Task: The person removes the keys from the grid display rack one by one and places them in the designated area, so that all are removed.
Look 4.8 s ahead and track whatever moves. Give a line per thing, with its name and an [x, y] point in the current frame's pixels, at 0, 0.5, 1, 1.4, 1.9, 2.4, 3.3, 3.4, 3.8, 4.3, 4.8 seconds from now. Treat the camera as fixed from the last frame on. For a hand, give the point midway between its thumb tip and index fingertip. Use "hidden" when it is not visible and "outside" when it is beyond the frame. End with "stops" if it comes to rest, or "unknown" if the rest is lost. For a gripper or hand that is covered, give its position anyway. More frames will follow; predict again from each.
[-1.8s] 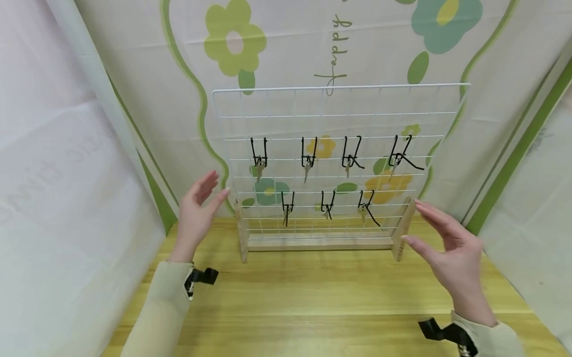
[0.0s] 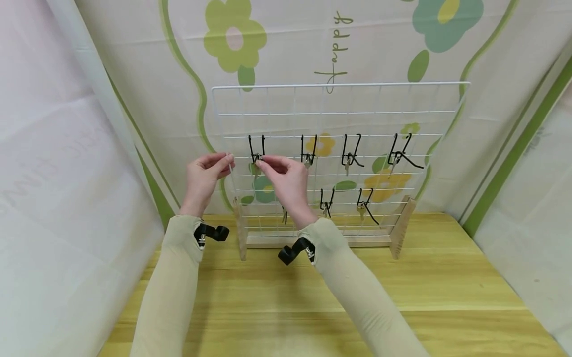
silver key: [256, 171] [254, 171] [257, 172] [260, 177] [258, 192] [272, 227] [274, 280] [274, 280] [267, 283] stops
right hand: [257, 160] [255, 158] [257, 161] [259, 166] [262, 182] [272, 218] [272, 271] [271, 272] [263, 275] stops

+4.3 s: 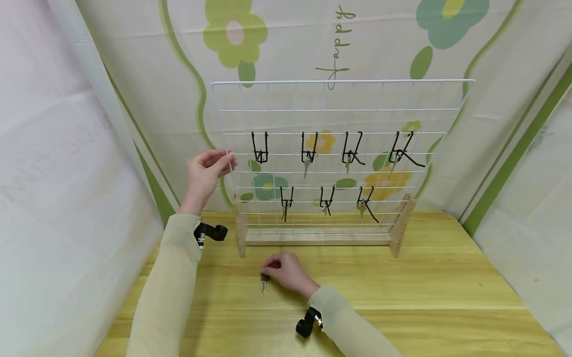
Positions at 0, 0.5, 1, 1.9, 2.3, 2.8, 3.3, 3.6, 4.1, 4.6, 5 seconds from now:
silver key: [307, 167] [307, 167] [307, 167] [307, 167] [307, 167] [307, 167] [306, 167] [308, 167] [307, 170] [311, 173] [317, 177]
right hand: [260, 273] [260, 272] [265, 258] [315, 181] [313, 160] [313, 156] [311, 156] [312, 157] [314, 160] [316, 160] [323, 166]

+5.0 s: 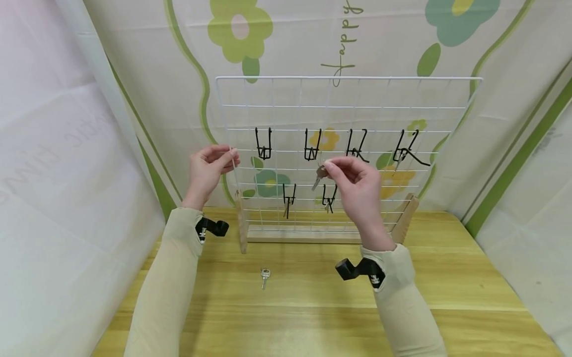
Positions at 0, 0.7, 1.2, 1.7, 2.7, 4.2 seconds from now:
silver key: [320, 175] [318, 200] [308, 228] [293, 261] [287, 277] [287, 278]
right hand: [326, 163] [323, 192] [310, 221] [293, 253] [285, 269] [323, 221]

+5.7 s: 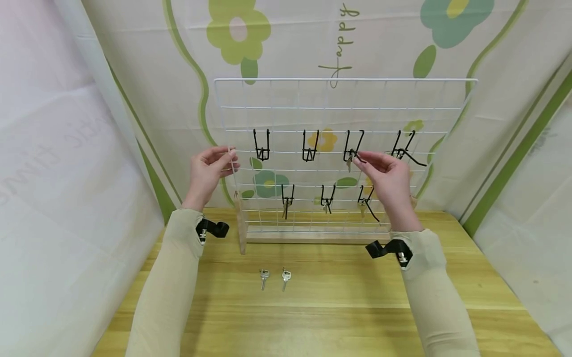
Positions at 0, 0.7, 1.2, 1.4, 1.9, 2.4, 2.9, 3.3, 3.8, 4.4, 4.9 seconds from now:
silver key: [349, 164] [349, 163] [347, 164] [350, 163] [352, 165] [357, 169] [365, 172] [372, 175] [378, 186] [351, 215] [328, 249]
right hand: [359, 156] [354, 154] [355, 153] [355, 152] [359, 154] [365, 157] [374, 159] [381, 162] [388, 174] [358, 208] [331, 242]

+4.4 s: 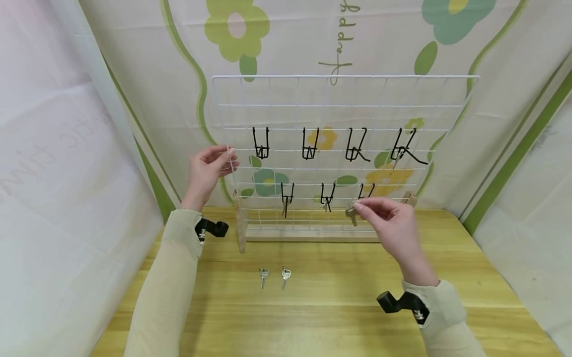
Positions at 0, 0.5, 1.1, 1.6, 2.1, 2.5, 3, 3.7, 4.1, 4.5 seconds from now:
silver key: [351, 214] [328, 248] [312, 271] [308, 277] stops
right hand: [358, 206] [331, 241] [315, 265] [310, 271] [310, 270] [310, 271] [310, 272] [319, 255] [335, 231] [379, 193]

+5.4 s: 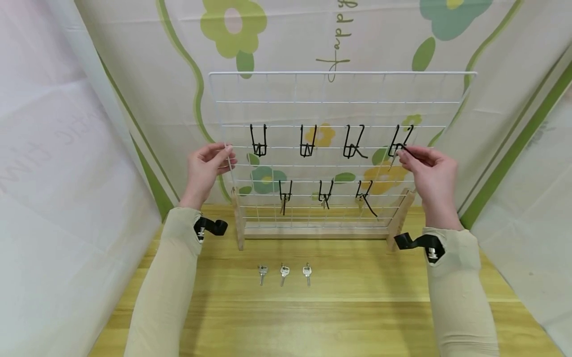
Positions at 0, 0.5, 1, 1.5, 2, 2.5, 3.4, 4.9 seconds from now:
silver key: [393, 160] [392, 159] [399, 161] [407, 164] [412, 170] [416, 173] [374, 212] [328, 273]
right hand: [404, 149] [401, 147] [408, 147] [417, 151] [425, 155] [432, 161] [384, 204] [326, 265]

